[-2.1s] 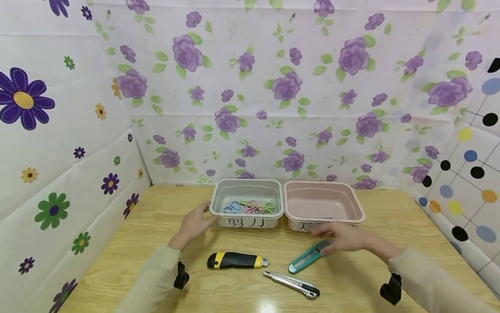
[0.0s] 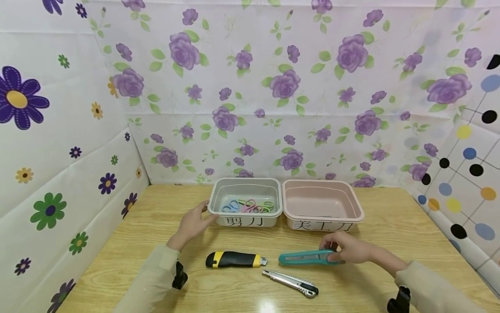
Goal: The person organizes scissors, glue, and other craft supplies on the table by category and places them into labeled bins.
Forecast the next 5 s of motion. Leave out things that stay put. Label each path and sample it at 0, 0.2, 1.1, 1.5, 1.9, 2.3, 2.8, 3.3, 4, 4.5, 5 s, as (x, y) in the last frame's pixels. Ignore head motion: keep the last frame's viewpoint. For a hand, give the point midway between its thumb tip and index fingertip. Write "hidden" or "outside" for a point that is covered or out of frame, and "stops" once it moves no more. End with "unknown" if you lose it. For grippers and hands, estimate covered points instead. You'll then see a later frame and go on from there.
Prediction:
teal utility knife: (309, 257) (312, 252) (323, 219) (323, 211) (321, 205) (322, 201) (324, 201) (321, 203) (320, 206) (320, 212) (320, 212)
right hand: (319, 254) (320, 247) (330, 214) (330, 206) (329, 201) (330, 196) (329, 196) (326, 198) (324, 201) (324, 197) (320, 200)

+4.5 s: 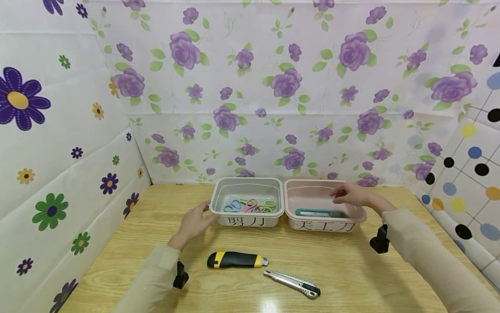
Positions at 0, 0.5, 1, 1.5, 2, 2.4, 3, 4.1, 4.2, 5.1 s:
silver utility knife: (293, 283) (293, 283) (293, 283) (293, 283) (293, 283) (292, 281) (294, 284) (306, 257) (307, 254) (316, 227)
right hand: (326, 197) (322, 200) (311, 214) (296, 251) (292, 277) (292, 283) (295, 284) (307, 257) (307, 254) (317, 228)

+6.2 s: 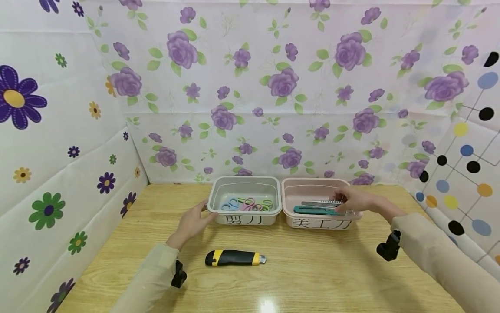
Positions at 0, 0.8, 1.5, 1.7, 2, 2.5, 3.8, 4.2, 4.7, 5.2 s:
silver utility knife: (327, 203) (327, 203) (324, 205) (321, 205) (319, 212) stops
right hand: (327, 205) (325, 203) (320, 204) (318, 205) (316, 201) (311, 197) (280, 220) (267, 232) (250, 244) (240, 251)

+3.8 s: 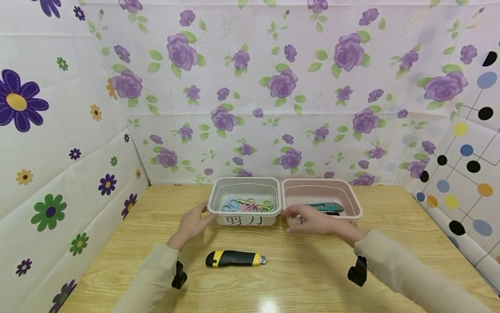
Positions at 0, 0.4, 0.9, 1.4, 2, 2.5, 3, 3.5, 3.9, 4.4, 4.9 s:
black and yellow utility knife: (235, 258) (235, 258) (235, 258) (235, 258) (235, 258) (236, 258) (237, 259) (241, 256) (249, 250) (260, 242) (279, 231)
right hand: (280, 221) (267, 233) (250, 244) (240, 252) (233, 257) (236, 256) (238, 257) (242, 253) (250, 246) (261, 240) (279, 230)

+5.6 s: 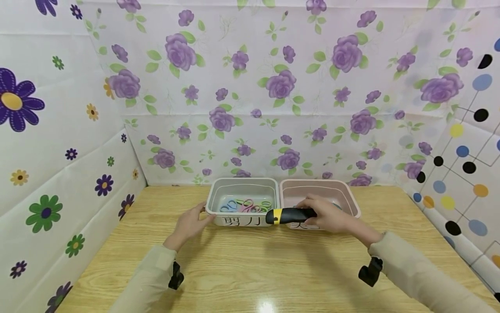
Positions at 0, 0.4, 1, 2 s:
black and yellow utility knife: (296, 215) (307, 208) (317, 200) (319, 201)
right hand: (296, 215) (305, 207) (315, 199) (316, 199)

